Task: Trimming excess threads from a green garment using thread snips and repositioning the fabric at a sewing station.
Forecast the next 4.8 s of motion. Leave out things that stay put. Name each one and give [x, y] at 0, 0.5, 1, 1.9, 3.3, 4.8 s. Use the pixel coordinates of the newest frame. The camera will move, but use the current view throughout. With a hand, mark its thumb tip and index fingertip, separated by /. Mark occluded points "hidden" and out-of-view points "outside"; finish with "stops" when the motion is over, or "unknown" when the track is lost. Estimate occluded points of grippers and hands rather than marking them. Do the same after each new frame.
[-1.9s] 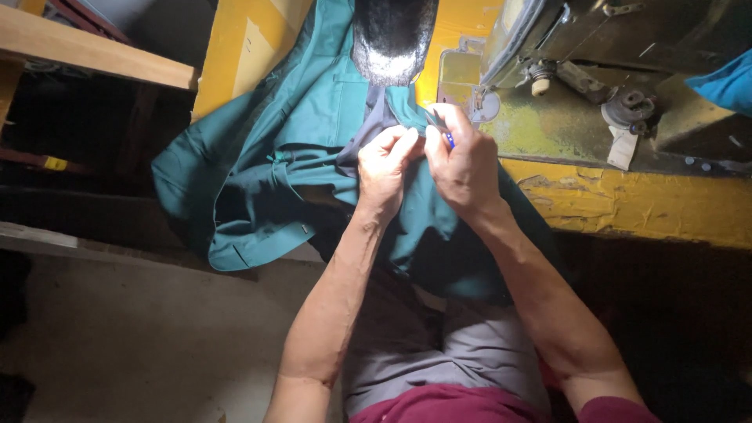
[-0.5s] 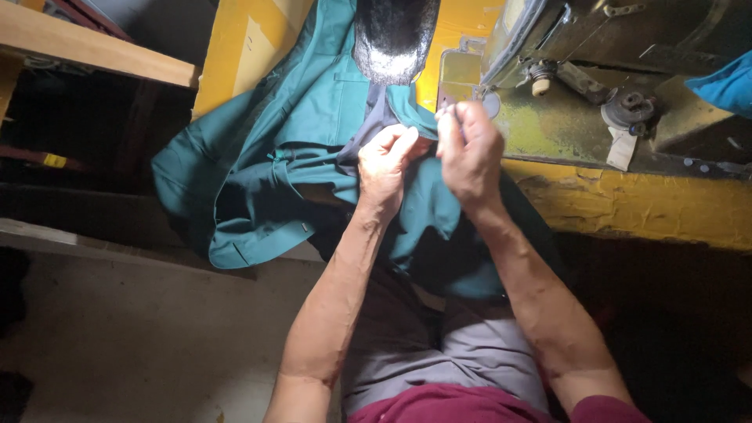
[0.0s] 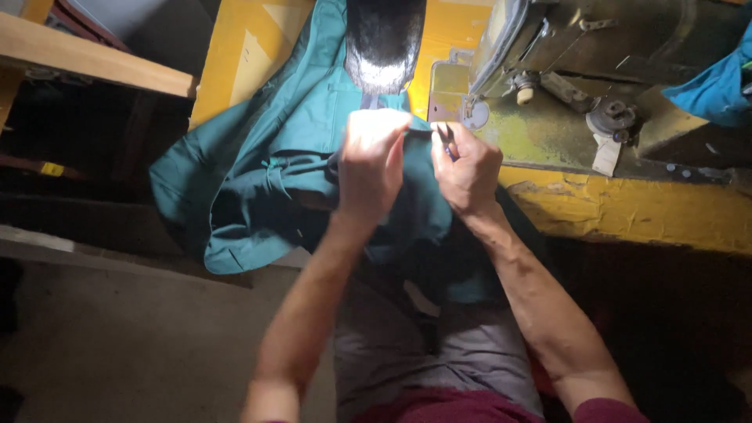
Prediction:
small thread snips: [447, 141] [455, 130] [432, 143] [434, 144] [426, 133] [424, 150]
left hand: [403, 134]/[411, 118] [415, 134]/[411, 121] [413, 142]/[407, 130] [413, 143]/[404, 133] [418, 137]/[400, 126] [407, 117]/[403, 122]
right hand: [439, 134]/[439, 127] [446, 125]/[443, 121] [423, 138]/[426, 144] [425, 137]/[429, 146] [415, 130]/[422, 129] [412, 143]/[424, 142]

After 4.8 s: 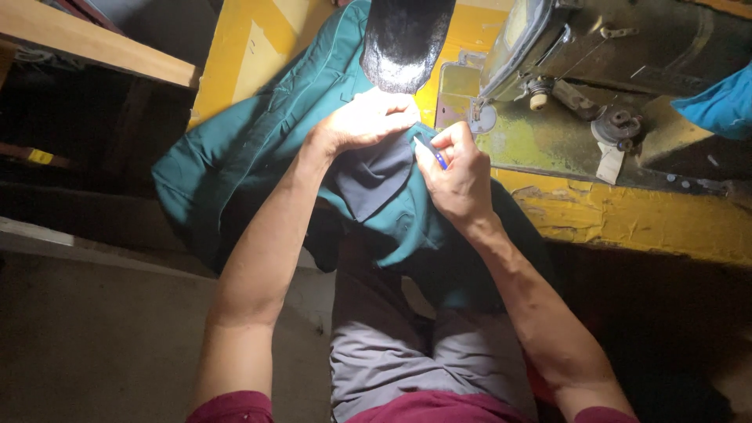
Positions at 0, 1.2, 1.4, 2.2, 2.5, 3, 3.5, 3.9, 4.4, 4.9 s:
green garment with grey pocket lining: [337, 180] [337, 179] [337, 178] [344, 188] [334, 182] [329, 183] [326, 182] stops
small thread snips: [435, 153] [464, 142] [461, 145] [451, 158] [449, 158] [445, 158] [432, 148] [414, 163] [431, 161] [460, 162]
left hand: [417, 119]/[411, 123] [417, 129]/[404, 127] [420, 132]/[409, 130] [398, 114]/[395, 116] [421, 130]/[411, 159] [396, 151]/[400, 159] [394, 151]/[400, 158] [393, 150]/[398, 158] [387, 145]/[393, 154] [378, 131]/[385, 141]
right hand: [423, 146]/[435, 145] [437, 127]/[436, 132] [423, 128]/[421, 133] [429, 160]/[439, 153] [431, 174]/[425, 166] [415, 152]/[411, 152] [413, 150]/[404, 152] [405, 154]/[406, 159] [402, 153]/[400, 162] [454, 189]/[457, 189]

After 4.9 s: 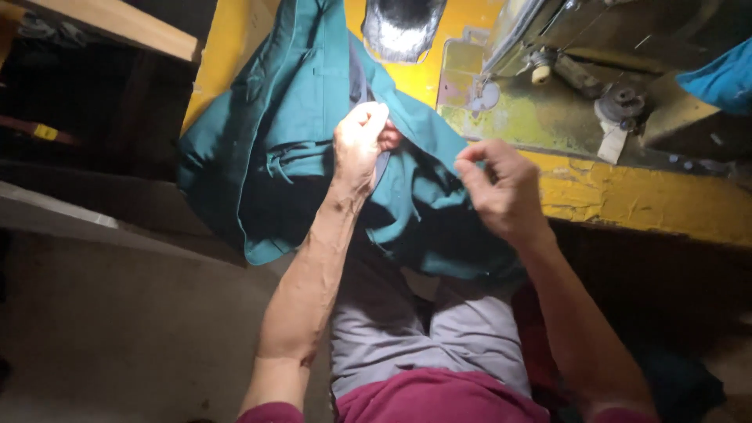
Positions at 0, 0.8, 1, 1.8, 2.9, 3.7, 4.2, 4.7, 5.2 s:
green garment with grey pocket lining: [327, 159] [353, 157] [349, 158] [345, 161] [349, 160] [347, 161] [348, 161] [347, 154] [347, 152]
small thread snips: [464, 136] [511, 140] [492, 130] [471, 131] [438, 133] [489, 125] [466, 133] [522, 151] [517, 108]
left hand: [383, 105]/[390, 116] [431, 110]/[425, 116] [425, 109]/[414, 119] [426, 106]/[413, 117] [424, 109]/[405, 122] [420, 107]/[407, 121] [422, 110]/[408, 122] [419, 88]/[393, 98] [420, 91]/[411, 103]
right hand: [457, 162]/[460, 162] [483, 130]/[482, 141] [467, 116]/[467, 121] [452, 118]/[448, 111] [429, 125]/[434, 125] [466, 119]/[468, 122] [437, 120]/[440, 126] [501, 142]/[499, 154] [500, 87]/[503, 109]

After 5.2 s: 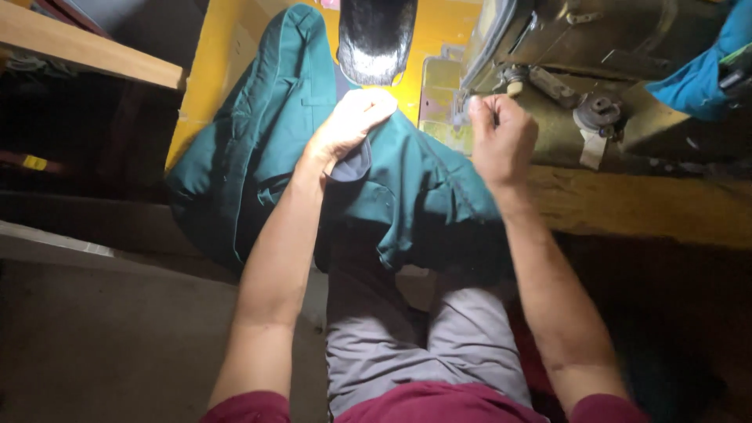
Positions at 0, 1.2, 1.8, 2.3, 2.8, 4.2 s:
green garment with grey pocket lining: [331, 170] [332, 178] [333, 183] [337, 177] [350, 183] [342, 182]
small thread snips: [493, 119] hidden [352, 299] [449, 213] [522, 184] [495, 251]
left hand: [398, 107]/[390, 119] [395, 107]/[384, 119] [393, 95]/[393, 114] [399, 91]/[400, 114] [369, 116]/[385, 93] [411, 146]/[416, 152]
right hand: [475, 100]/[479, 120] [393, 137]/[405, 146] [365, 284]/[354, 293] [434, 219]/[447, 199] [503, 176]/[496, 168] [463, 238]/[483, 242]

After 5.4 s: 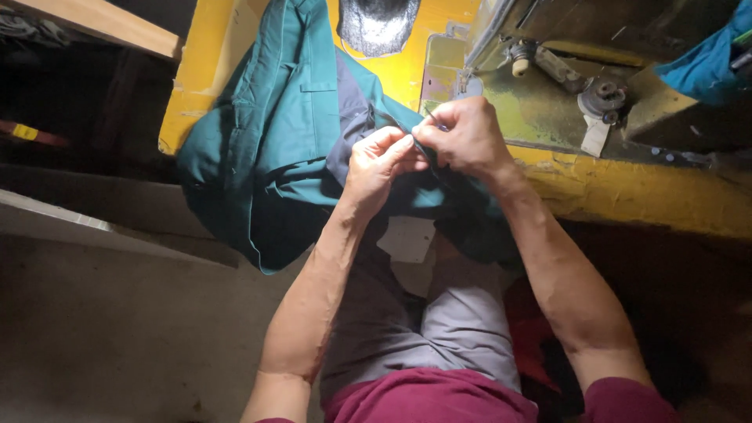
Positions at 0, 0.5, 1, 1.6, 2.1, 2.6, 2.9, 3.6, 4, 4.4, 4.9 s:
small thread snips: [437, 121] [441, 118] [459, 132] [513, 253] [506, 168] [498, 165] [511, 140] [479, 133] [458, 129] [415, 139] [430, 135]
left hand: [411, 139]/[417, 138] [412, 140]/[418, 139] [410, 135]/[415, 137] [393, 116]/[396, 123] [388, 114]/[392, 119] [416, 115]/[415, 102] [408, 121]/[406, 124] [412, 116]/[404, 124] [409, 115]/[403, 121] [409, 118]/[403, 125] [411, 117]/[408, 128]
right hand: [423, 130]/[417, 135] [432, 129]/[425, 139] [428, 130]/[428, 132] [471, 262]/[478, 270] [479, 150]/[486, 184] [474, 157]/[473, 167] [490, 131]/[492, 149] [427, 127]/[420, 126] [435, 124]/[431, 118] [416, 145]/[427, 135] [415, 141]/[411, 142]

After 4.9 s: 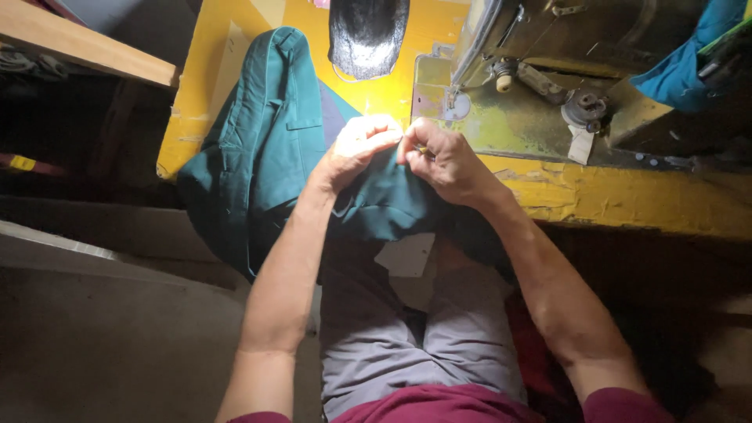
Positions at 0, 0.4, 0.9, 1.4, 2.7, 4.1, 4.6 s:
green garment with grey pocket lining: [333, 179] [326, 180] [328, 180] [329, 181] [334, 182] [352, 235] [352, 217]
small thread snips: [422, 150] hidden hidden hidden [462, 242] [634, 310] [506, 179]
left hand: [403, 134]/[400, 144] [388, 120]/[383, 127] [395, 132]/[390, 128] [394, 134]/[392, 133] [406, 178]/[405, 196] [402, 126]/[407, 121] [394, 126]/[408, 139]
right hand: [407, 157]/[404, 158] [444, 156]/[454, 152] [445, 141]/[449, 143] [447, 164]/[457, 162] [469, 234]/[456, 219] [608, 295]/[621, 290] [480, 162]/[478, 165]

